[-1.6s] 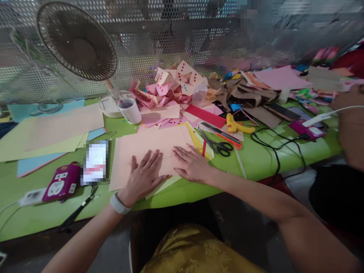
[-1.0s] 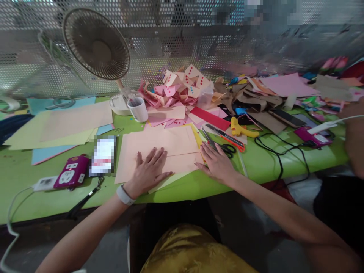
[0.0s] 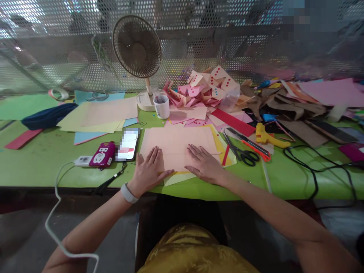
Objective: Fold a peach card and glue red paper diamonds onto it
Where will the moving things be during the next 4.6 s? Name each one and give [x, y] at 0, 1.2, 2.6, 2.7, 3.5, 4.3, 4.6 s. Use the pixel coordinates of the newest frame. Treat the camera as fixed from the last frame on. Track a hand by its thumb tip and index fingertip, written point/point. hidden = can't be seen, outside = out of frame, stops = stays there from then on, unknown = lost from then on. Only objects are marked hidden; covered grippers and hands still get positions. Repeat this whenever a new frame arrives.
folded peach card: [175, 150] [178, 149] [176, 146] [176, 147] [180, 147] stops
left hand: [173, 171]/[165, 148] [171, 158]/[177, 155] [165, 146]/[163, 149] [160, 144]/[157, 147] [191, 168]/[185, 146] stops
right hand: [186, 169]/[186, 149] [191, 154]/[188, 155] [187, 149]/[190, 151] [187, 149]/[190, 151] [188, 149]/[191, 150] [194, 148]/[199, 150] [199, 147]/[207, 151]

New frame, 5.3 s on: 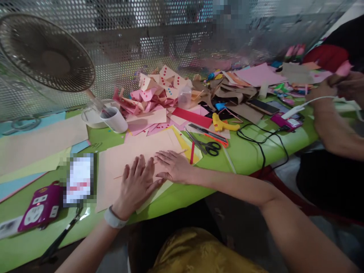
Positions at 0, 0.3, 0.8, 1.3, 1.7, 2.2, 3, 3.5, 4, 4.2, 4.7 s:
folded peach card: [150, 157] [150, 157] [147, 162] [146, 163] [147, 164] [141, 166] [146, 163] [147, 161] [150, 161] [150, 160] [145, 164]
left hand: [161, 180]/[152, 159] [162, 181]/[151, 158] [162, 183]/[150, 160] [148, 189]/[136, 166] [144, 193]/[129, 168] [143, 193]/[134, 169] [143, 192]/[134, 168] [144, 192]/[134, 168] [147, 166]/[138, 172] [160, 165]/[147, 175] [134, 177]/[121, 186]
right hand: [156, 177]/[154, 157] [156, 177]/[154, 157] [159, 179]/[157, 159] [168, 175]/[166, 154] [175, 174]/[174, 151] [147, 162]/[159, 162] [169, 164]/[179, 159] [167, 158]/[179, 157] [158, 168]/[171, 163] [158, 168]/[171, 163] [160, 166]/[171, 162]

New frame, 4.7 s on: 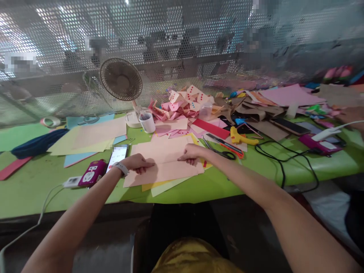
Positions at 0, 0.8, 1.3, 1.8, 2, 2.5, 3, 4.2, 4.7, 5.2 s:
folded peach card: [165, 158] [166, 152] [165, 133] [167, 144] [167, 147] [169, 146] [170, 147] [171, 149] [170, 147] [171, 144]
left hand: [156, 167]/[145, 171] [161, 145]/[156, 151] [163, 135]/[165, 141] [160, 140]/[158, 144] [162, 142]/[162, 144] [162, 144]/[162, 141] [162, 142]/[161, 144] [164, 145]/[163, 144] [166, 147]/[164, 143] [168, 149]/[169, 145]
right hand: [177, 163]/[186, 162] [180, 161]/[183, 159] [168, 143]/[173, 144] [181, 144]/[166, 136] [174, 152]/[163, 151] [171, 153]/[163, 153] [170, 155]/[163, 156] [168, 156]/[162, 156] [169, 155]/[162, 156] [169, 155]/[167, 153]

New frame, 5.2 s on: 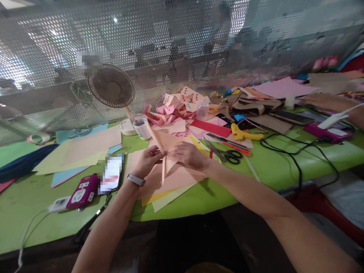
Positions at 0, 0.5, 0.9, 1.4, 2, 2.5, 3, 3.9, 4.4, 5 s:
folded peach card: [170, 149] [171, 145] [170, 146] [172, 147] [176, 150] [177, 151] [177, 152] [184, 148] stops
left hand: [167, 154]/[168, 149] [169, 156]/[174, 152] [173, 157]/[175, 154] [175, 160]/[177, 157] [177, 159]/[172, 153] [177, 160]/[172, 154] [178, 161]/[174, 154] [177, 160]/[169, 155] [177, 159]/[171, 154] [180, 164]/[177, 163]
right hand: [169, 160]/[166, 158] [170, 149]/[172, 137] [173, 145]/[171, 141] [172, 145]/[173, 137] [172, 143]/[175, 145] [172, 145]/[180, 148] [172, 146]/[177, 148] [182, 132]/[183, 136] [182, 130]/[182, 135] [180, 131]/[184, 138]

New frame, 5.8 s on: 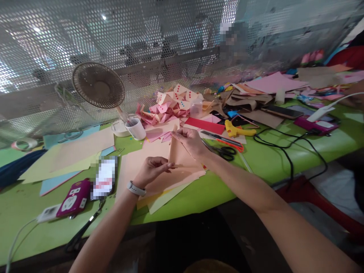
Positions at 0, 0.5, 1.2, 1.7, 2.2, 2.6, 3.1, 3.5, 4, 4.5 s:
folded peach card: [178, 151] [176, 151] [168, 149] [167, 149] [167, 150] [167, 150] [171, 152] [155, 139] stops
left hand: [174, 164]/[172, 169] [168, 155]/[168, 154] [167, 154]/[168, 156] [168, 154]/[167, 158] [167, 154]/[167, 157] [167, 154]/[167, 158] [172, 159]/[168, 164] [157, 149]/[158, 150] [159, 150]/[160, 152] [157, 149]/[157, 150]
right hand: [172, 132]/[178, 140] [170, 134]/[174, 141] [165, 148]/[177, 151] [165, 147]/[171, 153] [164, 149]/[170, 153] [165, 148]/[172, 153] [169, 140]/[172, 143] [164, 143]/[165, 141] [167, 140]/[167, 140] [185, 120]/[183, 123]

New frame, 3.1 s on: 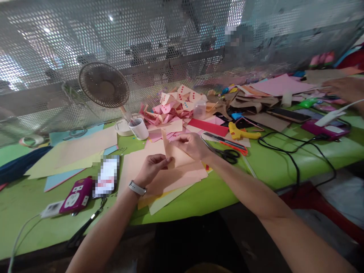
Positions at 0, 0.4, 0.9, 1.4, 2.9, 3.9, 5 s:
folded peach card: [173, 152] [158, 139] [160, 141] [160, 139] [158, 142] [158, 141] [154, 139]
left hand: [173, 159]/[170, 165] [159, 150]/[160, 151] [161, 150]/[162, 153] [159, 149]/[159, 151] [166, 153]/[163, 150] [164, 151]/[162, 151] [161, 149]/[159, 149]
right hand: [172, 140]/[175, 144] [166, 144]/[167, 141] [170, 140]/[169, 141] [188, 121]/[186, 124] [172, 138]/[171, 139] [172, 139]/[174, 142] [177, 131]/[177, 135]

